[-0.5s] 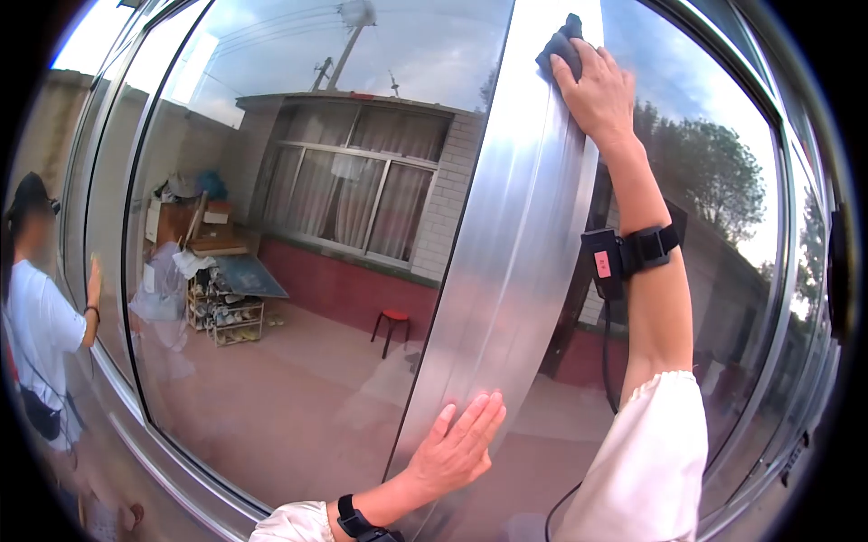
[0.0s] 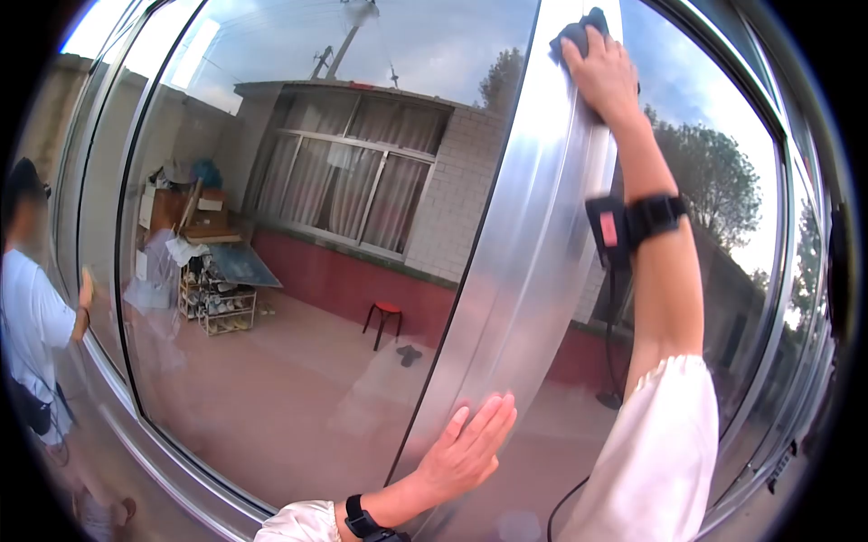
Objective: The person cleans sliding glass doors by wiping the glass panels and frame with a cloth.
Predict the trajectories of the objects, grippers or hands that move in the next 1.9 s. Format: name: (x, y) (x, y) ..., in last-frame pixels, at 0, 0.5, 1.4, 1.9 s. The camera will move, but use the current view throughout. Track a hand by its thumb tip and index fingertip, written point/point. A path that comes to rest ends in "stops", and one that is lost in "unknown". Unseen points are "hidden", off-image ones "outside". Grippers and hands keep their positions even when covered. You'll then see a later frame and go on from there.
dark gray and pink cleaning cloth: (580, 38) (530, 173) (419, 477) (398, 524)
left hand: (487, 447)/(505, 412) (489, 469)/(504, 437) (264, 523)/(260, 502) outside
right hand: (563, 43)/(590, 26) (504, 202)/(514, 155) (434, 496)/(411, 486) (405, 534)/(380, 528)

